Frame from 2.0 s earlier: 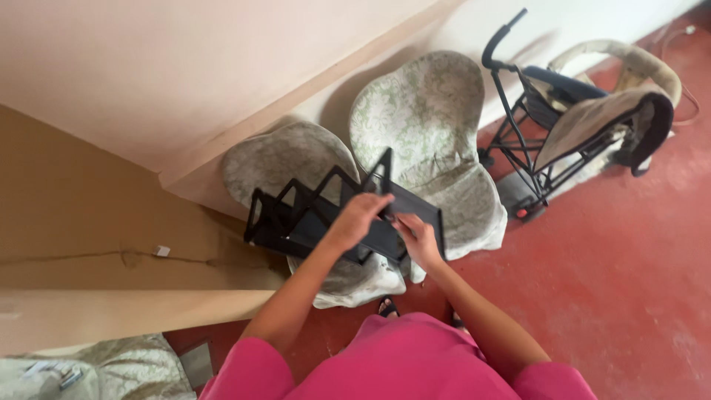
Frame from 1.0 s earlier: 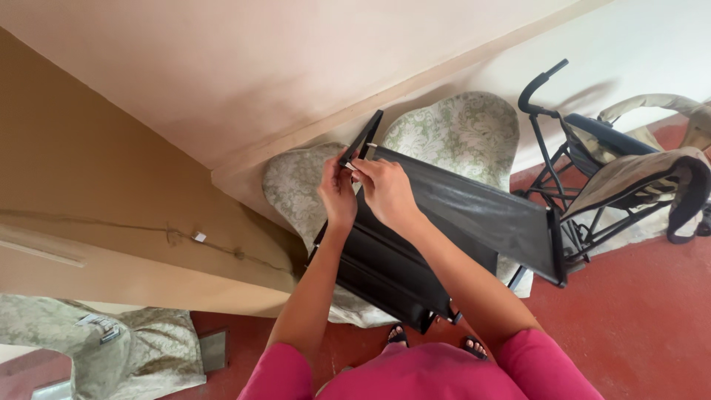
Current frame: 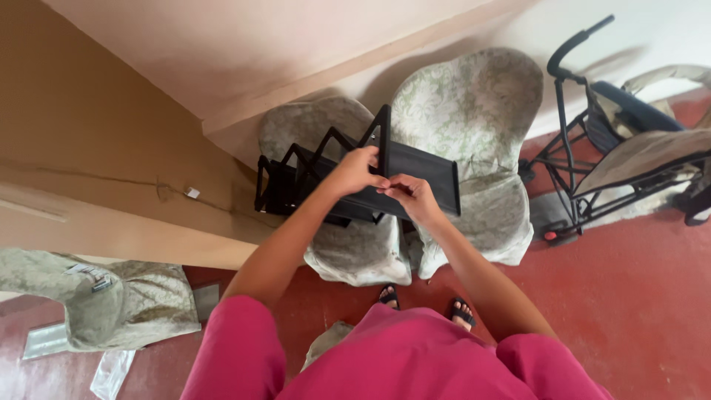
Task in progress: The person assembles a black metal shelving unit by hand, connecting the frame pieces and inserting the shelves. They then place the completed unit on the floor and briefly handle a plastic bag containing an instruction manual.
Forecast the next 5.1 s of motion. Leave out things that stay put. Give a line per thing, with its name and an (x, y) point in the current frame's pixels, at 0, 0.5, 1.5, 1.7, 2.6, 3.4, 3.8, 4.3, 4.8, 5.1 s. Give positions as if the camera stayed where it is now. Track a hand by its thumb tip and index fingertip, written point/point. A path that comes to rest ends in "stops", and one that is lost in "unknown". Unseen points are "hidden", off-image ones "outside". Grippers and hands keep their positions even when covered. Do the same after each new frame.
black metal shelving unit: (353, 187) (362, 189) (365, 190) (365, 189) (366, 197) (358, 200) (356, 198) (367, 183) (363, 191) (363, 197)
left hand: (387, 186)/(381, 159) (442, 206)/(433, 185) (453, 214)/(441, 187) (455, 213)/(441, 187) (452, 214)/(444, 197) (445, 188)/(432, 170) (443, 174)/(425, 153) (414, 156)/(404, 142) (373, 169)/(361, 156) (373, 172)/(363, 159)
right hand: (388, 191)/(384, 188) (436, 209)/(438, 208) (448, 218)/(442, 211) (450, 219)/(445, 212) (446, 215)/(441, 214) (440, 210)/(437, 215) (454, 184)/(448, 184) (406, 185)/(403, 187) (374, 238)/(367, 234) (362, 248)/(357, 250)

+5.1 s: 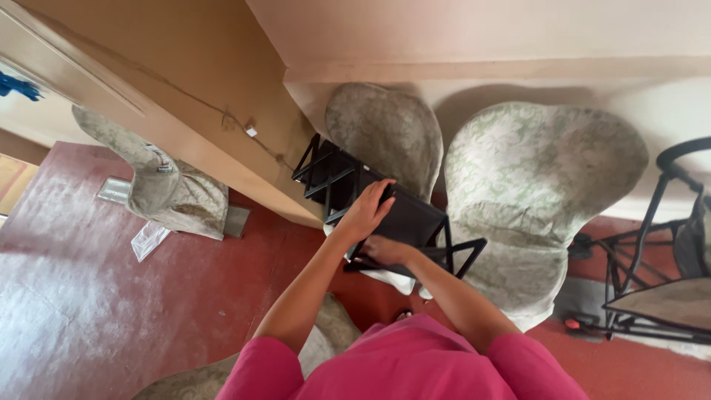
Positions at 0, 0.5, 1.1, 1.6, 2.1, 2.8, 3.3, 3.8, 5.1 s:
black metal shelving unit: (380, 213) (370, 218) (372, 229) (374, 227) (371, 227) (376, 230) (405, 243) (408, 258) (406, 271)
left hand: (394, 200)/(393, 181) (360, 193)/(362, 173) (336, 180)/(335, 157) (315, 170)/(314, 148) (312, 172)/(311, 151) (325, 176)/(326, 154) (327, 176)/(346, 186) (342, 179)/(362, 202) (352, 175)/(361, 196)
right hand: (359, 256)/(354, 254) (372, 209)/(369, 204) (348, 181)/(347, 174) (327, 172)/(328, 166) (324, 172)/(325, 166) (334, 173)/(335, 168) (343, 191)/(342, 184) (353, 204)/(353, 194) (399, 221)/(402, 217)

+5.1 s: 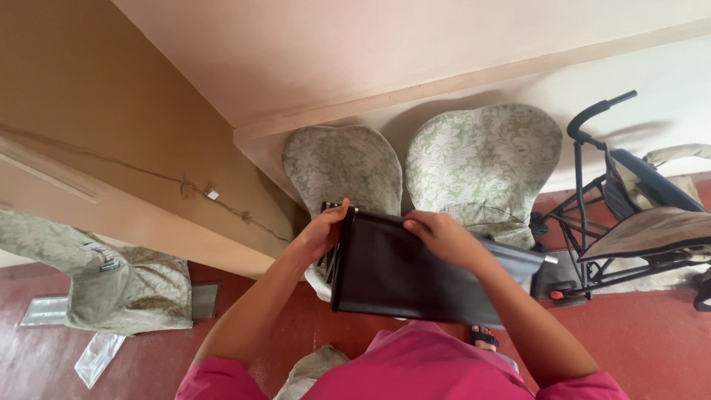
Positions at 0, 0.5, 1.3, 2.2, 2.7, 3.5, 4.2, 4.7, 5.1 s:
black metal shelving unit: (424, 269) (429, 272) (407, 266) (398, 259) (398, 259) (418, 269) stops
left hand: (345, 199)/(358, 216) (354, 206)/(366, 217) (314, 218)/(322, 226) (360, 221)/(343, 201) (485, 239)/(477, 237) (507, 235)/(494, 236) (507, 233)/(494, 234) (509, 233)/(497, 235) (513, 234)/(504, 235)
right hand: (406, 223)/(406, 220) (403, 229)/(410, 232) (527, 217)/(512, 207) (486, 212)/(480, 214) (493, 246)/(499, 229) (519, 246)/(520, 227) (517, 245)/(517, 226) (519, 235)/(520, 228) (523, 237)/(525, 231)

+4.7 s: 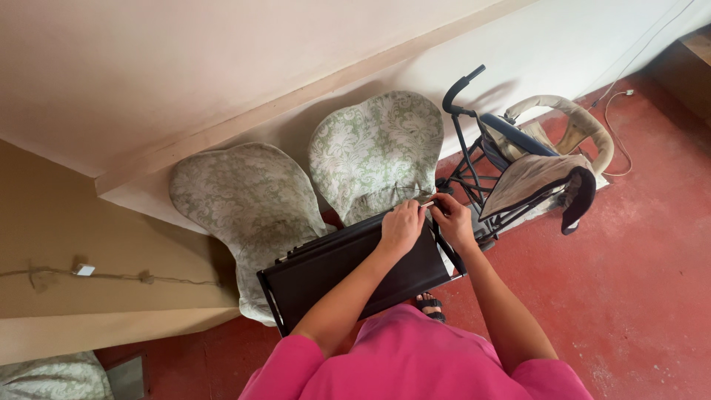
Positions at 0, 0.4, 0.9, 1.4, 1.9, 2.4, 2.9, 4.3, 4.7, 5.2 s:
black metal shelving unit: (360, 267) (362, 265) (360, 263) (361, 259) (372, 258) (377, 270) (331, 247) (323, 220) (318, 213) (313, 218)
left hand: (425, 208)/(415, 212) (429, 207)/(421, 210) (428, 206)/(424, 209) (433, 205)/(429, 205) (277, 241)/(264, 236) (312, 225)/(321, 228) (392, 177)/(386, 191) (399, 185)/(393, 199) (398, 206)/(397, 200) (393, 205)/(391, 200)
right hand: (434, 206)/(433, 199) (437, 207)/(437, 200) (435, 210)/(433, 202) (439, 205)/(437, 197) (447, 200)/(445, 192) (449, 212)/(448, 206) (419, 238)/(421, 225) (418, 220)/(413, 218) (385, 190)/(391, 179) (384, 191)/(391, 185)

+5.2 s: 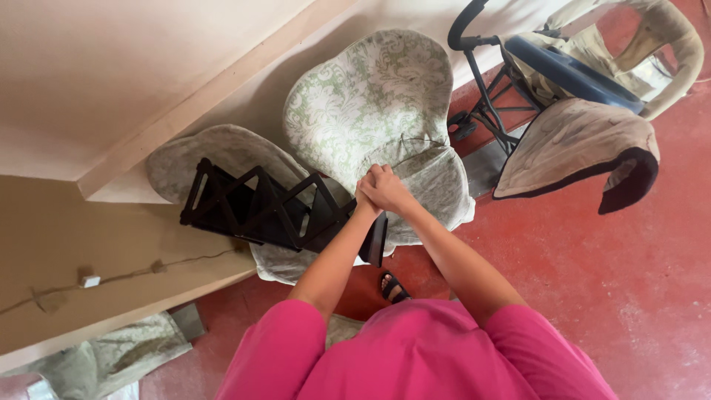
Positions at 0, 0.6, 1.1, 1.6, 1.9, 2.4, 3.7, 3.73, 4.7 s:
black metal shelving unit: (284, 213) (268, 255) (270, 298) (267, 305) (263, 322) (274, 319) (312, 259) (313, 257) (327, 222)
left hand: (381, 184)/(378, 179) (304, 222)/(302, 217) (155, 304)/(157, 291) (252, 267)/(253, 251) (270, 279)/(276, 277) (267, 296)/(274, 293) (200, 263)/(209, 268) (199, 258)/(208, 261) (251, 263)/(249, 271)
right hand: (359, 183)/(371, 172) (402, 203)/(401, 203) (367, 194)/(355, 190) (304, 251)/(305, 239) (293, 272)/(295, 264) (277, 291)/(284, 284) (393, 191)/(407, 181) (394, 190)/(408, 178) (396, 154)/(411, 147)

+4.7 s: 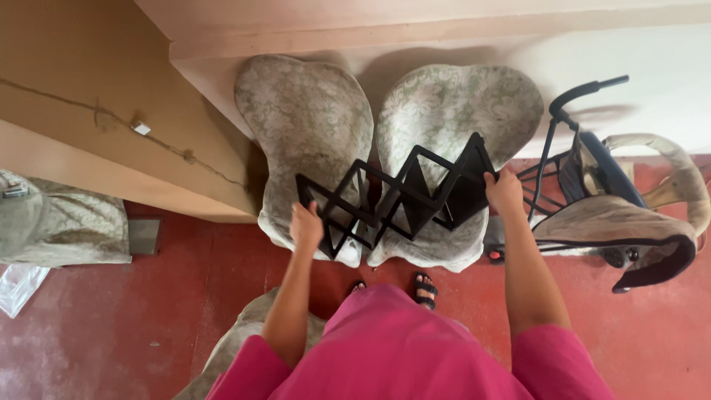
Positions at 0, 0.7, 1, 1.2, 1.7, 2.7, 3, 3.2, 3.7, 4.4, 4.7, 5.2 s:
black metal shelving unit: (398, 200) (397, 200) (396, 202) (399, 203) (413, 190) (406, 190) (396, 202) (389, 203) (385, 202) (378, 204) stops
left hand: (314, 202)/(303, 209) (296, 177)/(295, 185) (296, 183)/(296, 193) (293, 191)/(292, 201) (302, 193)/(310, 208) (304, 190)/(310, 203) (288, 180)/(293, 194) (281, 185)/(286, 197) (273, 190)/(280, 203) (272, 170)/(277, 182) (272, 167)/(276, 180) (274, 167)/(266, 170)
right hand: (484, 173)/(496, 174) (480, 193)/(493, 202) (475, 189)/(494, 185) (396, 165)/(393, 161) (287, 150)/(303, 156) (295, 141)/(303, 142) (346, 150)/(356, 155) (345, 162)/(346, 157) (342, 160)/(341, 156) (302, 192)/(321, 194) (298, 190)/(316, 193) (314, 182)/(321, 180)

